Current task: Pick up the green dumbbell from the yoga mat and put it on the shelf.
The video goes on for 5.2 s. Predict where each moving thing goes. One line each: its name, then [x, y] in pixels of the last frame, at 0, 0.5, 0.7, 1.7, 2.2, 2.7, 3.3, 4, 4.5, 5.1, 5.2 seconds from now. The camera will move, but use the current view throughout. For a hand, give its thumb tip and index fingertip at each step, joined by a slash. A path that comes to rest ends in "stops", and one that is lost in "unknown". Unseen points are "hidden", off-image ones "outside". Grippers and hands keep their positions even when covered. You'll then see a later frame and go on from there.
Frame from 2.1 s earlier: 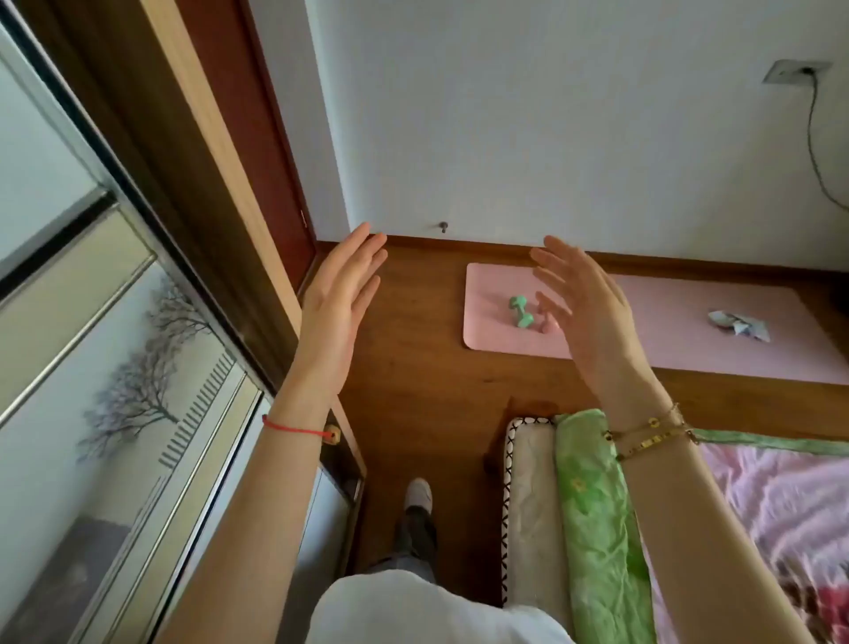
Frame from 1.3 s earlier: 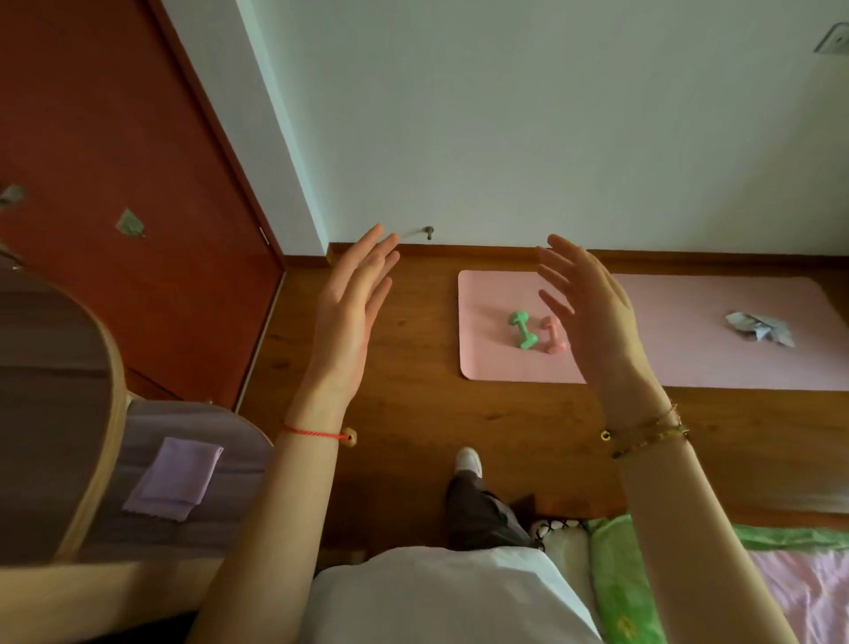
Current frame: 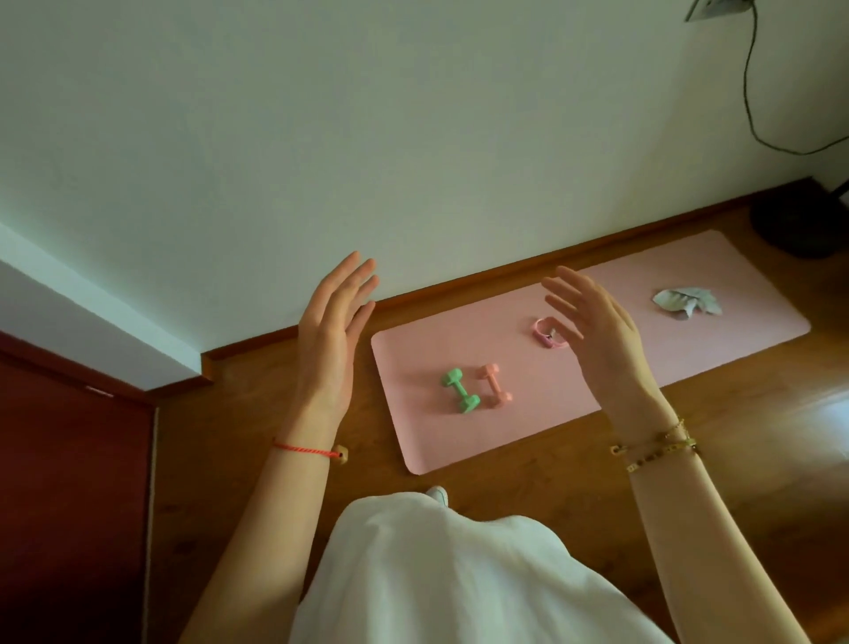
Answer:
green dumbbell: [460, 390] [460, 390] [460, 390] [460, 390] [460, 390] [461, 389] [454, 380] [446, 367] [415, 398] outside outside
left hand: [351, 276]/[361, 253] [392, 223]/[401, 210] [421, 225]/[421, 216] [438, 344]/[434, 342] [446, 384]/[442, 384] [464, 391]/[464, 388] [458, 389]/[453, 378] [454, 368]/[440, 363] [432, 395]/[402, 393] outside outside
right hand: [584, 277]/[556, 271] [557, 221]/[537, 222] [565, 210]/[546, 214] [489, 330]/[482, 334] [466, 370]/[465, 373] [462, 385]/[457, 388] [454, 380]/[451, 377] [444, 362]/[440, 363] [408, 395]/[408, 397] outside outside

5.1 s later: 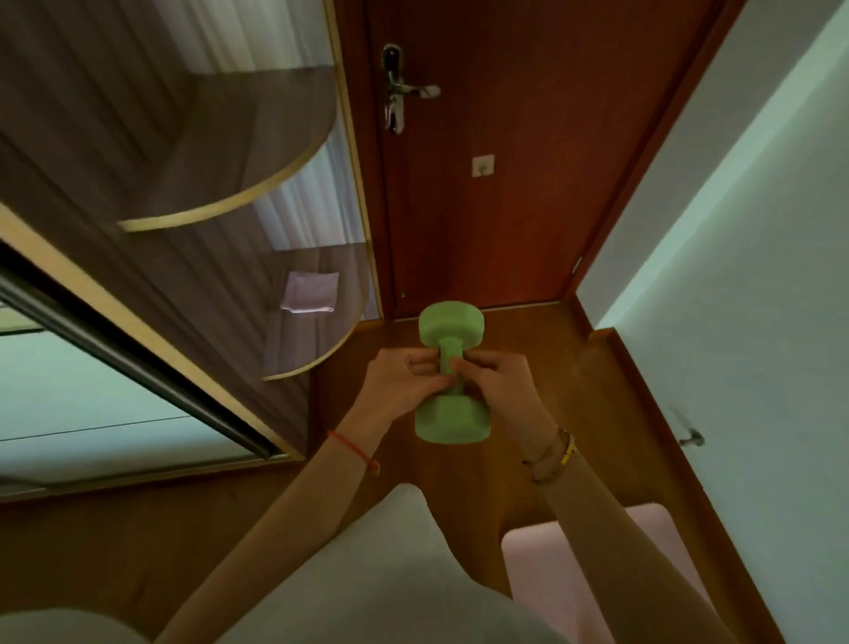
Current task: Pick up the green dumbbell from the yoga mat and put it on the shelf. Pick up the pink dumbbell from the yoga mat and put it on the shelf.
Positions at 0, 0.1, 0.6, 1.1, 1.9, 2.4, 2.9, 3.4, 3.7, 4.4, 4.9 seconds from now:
green dumbbell: [452, 372] [414, 343] [298, 210] [246, 101] [194, 69] [179, 67] [178, 62] [174, 63] [174, 63] [174, 63] hidden
left hand: [454, 385]/[444, 357] [414, 355]/[406, 330] [296, 214]/[284, 199] [246, 81]/[232, 80] [184, 72]/[176, 67] [188, 58]/[168, 66] [190, 56]/[161, 65] [172, 58]/[161, 58] [174, 54]/[160, 34] [321, 127]/[345, 115] [531, 360]/[561, 348]
right hand: [447, 362]/[447, 364] [407, 332]/[406, 334] [281, 196]/[285, 201] [240, 83]/[243, 93] [187, 61]/[197, 68] [176, 63]/[187, 72] [177, 46]/[193, 50] [205, 28]/[202, 38] [252, 37]/[247, 42] [436, 167]/[435, 159] [661, 491]/[649, 453]

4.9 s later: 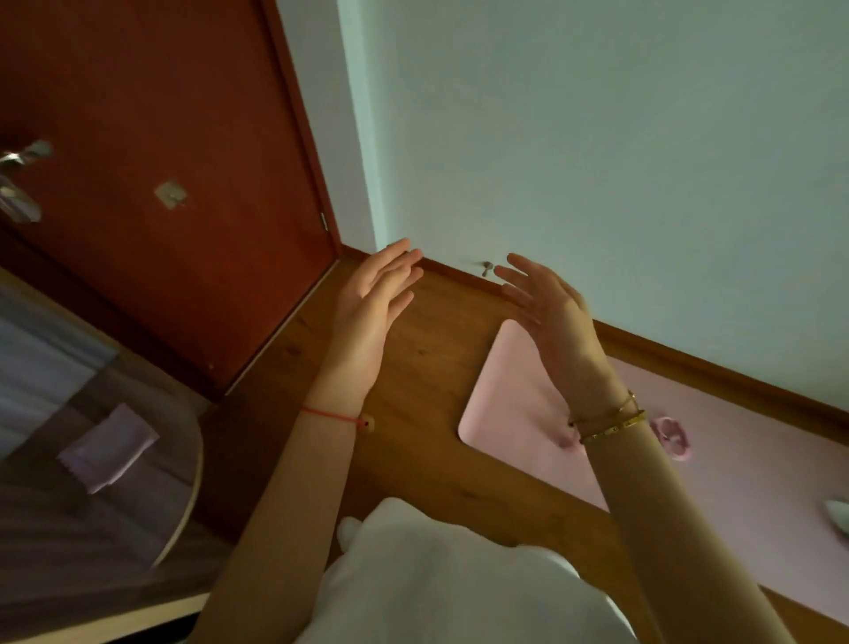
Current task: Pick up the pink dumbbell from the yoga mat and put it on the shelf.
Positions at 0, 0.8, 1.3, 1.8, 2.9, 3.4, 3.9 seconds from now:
pink dumbbell: [572, 437] [572, 437] [572, 437] [572, 437] [587, 425] [640, 370] [686, 330]
left hand: [404, 261]/[411, 241] [689, 336]/[673, 328] [673, 324]/[672, 322] [626, 384]/[621, 380] unknown
right hand: [530, 263]/[507, 254] [776, 367]/[749, 363] [742, 363]/[729, 365] [660, 400]/[652, 402] [596, 414]/[591, 414] [659, 361]/[649, 354] [730, 314]/[709, 316]

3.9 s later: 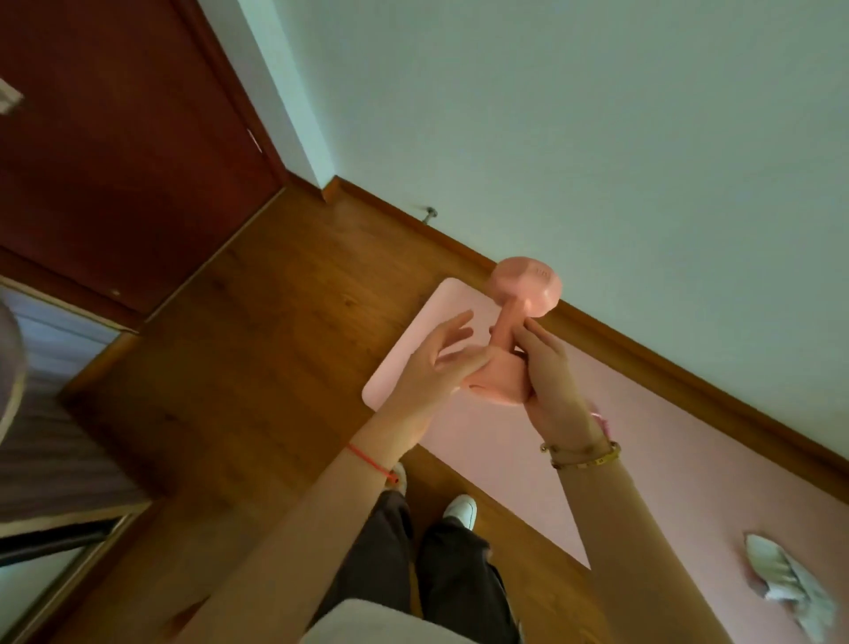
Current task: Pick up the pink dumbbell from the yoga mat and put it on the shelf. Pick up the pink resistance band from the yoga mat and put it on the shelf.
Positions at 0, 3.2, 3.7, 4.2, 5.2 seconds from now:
pink dumbbell: [511, 329] hidden hidden outside hidden

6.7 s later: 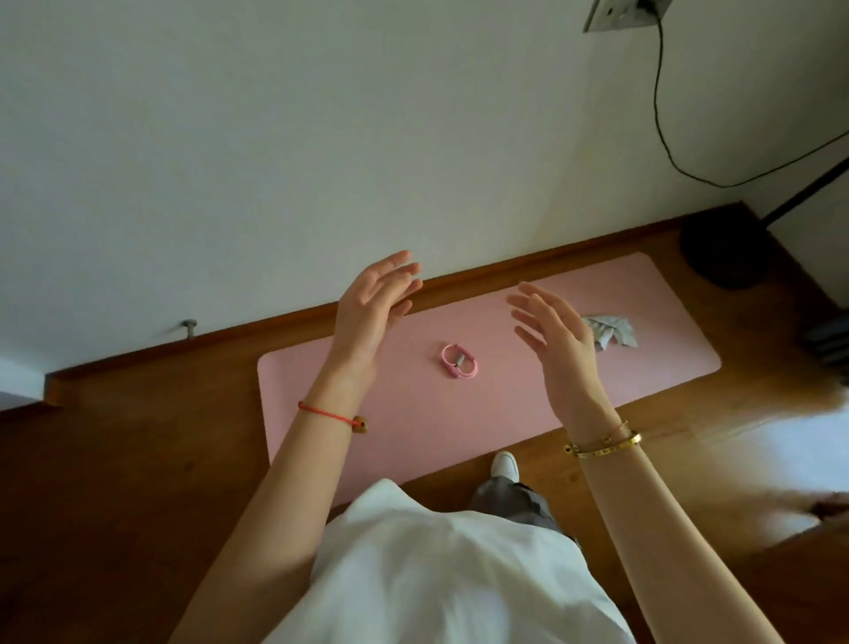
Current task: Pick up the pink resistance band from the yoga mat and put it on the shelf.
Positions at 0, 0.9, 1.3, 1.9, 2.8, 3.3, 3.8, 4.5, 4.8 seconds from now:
pink resistance band: [459, 361] [459, 361] [462, 362] [456, 367] [458, 332] [450, 330] [427, 383] outside outside
left hand: [409, 272]/[408, 256] [457, 336]/[448, 331] [457, 360]/[449, 361] [454, 369]/[451, 365] [455, 331]/[445, 325] [451, 334]/[435, 327] [419, 386]/[405, 387] outside outside
right hand: [533, 297]/[518, 288] [490, 327]/[486, 324] [470, 353]/[474, 349] [465, 369]/[468, 364] [479, 336]/[470, 329] [482, 316]/[472, 326] [445, 345]/[447, 376] outside outside

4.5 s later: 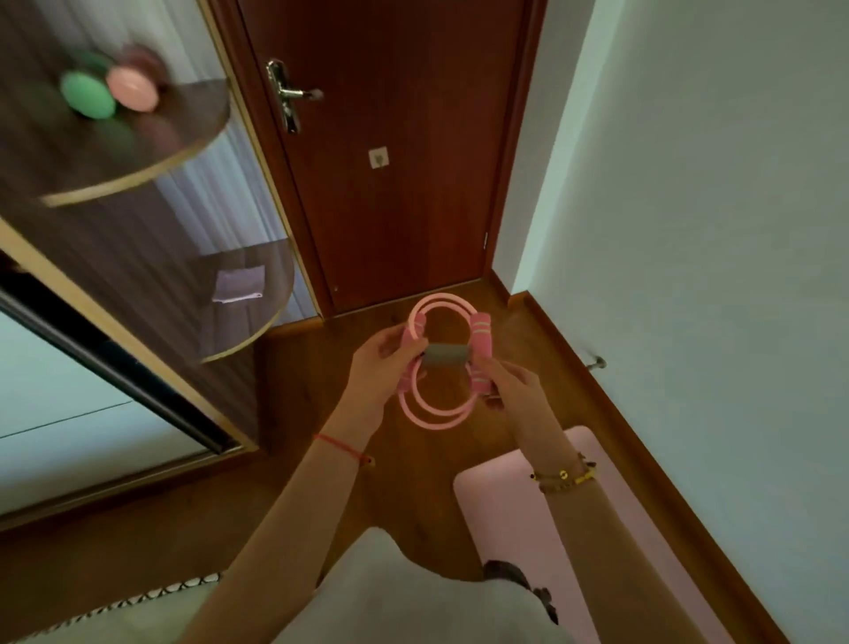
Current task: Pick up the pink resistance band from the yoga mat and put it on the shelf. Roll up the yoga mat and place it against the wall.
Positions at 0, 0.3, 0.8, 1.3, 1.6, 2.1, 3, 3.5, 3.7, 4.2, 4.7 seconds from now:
pink resistance band: [444, 359] [355, 278] [260, 139] [158, 93] [103, 92] [90, 107] [75, 102] [75, 102] hidden hidden hidden
left hand: [424, 338]/[413, 330] [335, 265]/[335, 268] [234, 121]/[238, 138] [143, 95]/[133, 88] [79, 76]/[83, 91] [79, 109]/[58, 103] [72, 111]/[70, 98] [231, 103]/[240, 92] [329, 148]/[341, 138] [504, 280]/[515, 278] [561, 340]/[569, 337]
right hand: [473, 359]/[467, 373] [383, 278]/[378, 286] [278, 130]/[278, 149] [177, 96]/[180, 105] [130, 104]/[131, 109] [104, 106]/[117, 118] [153, 105]/[150, 113] [301, 127]/[289, 122] [392, 184]/[393, 186] [567, 353]/[564, 349] [609, 418]/[606, 418]

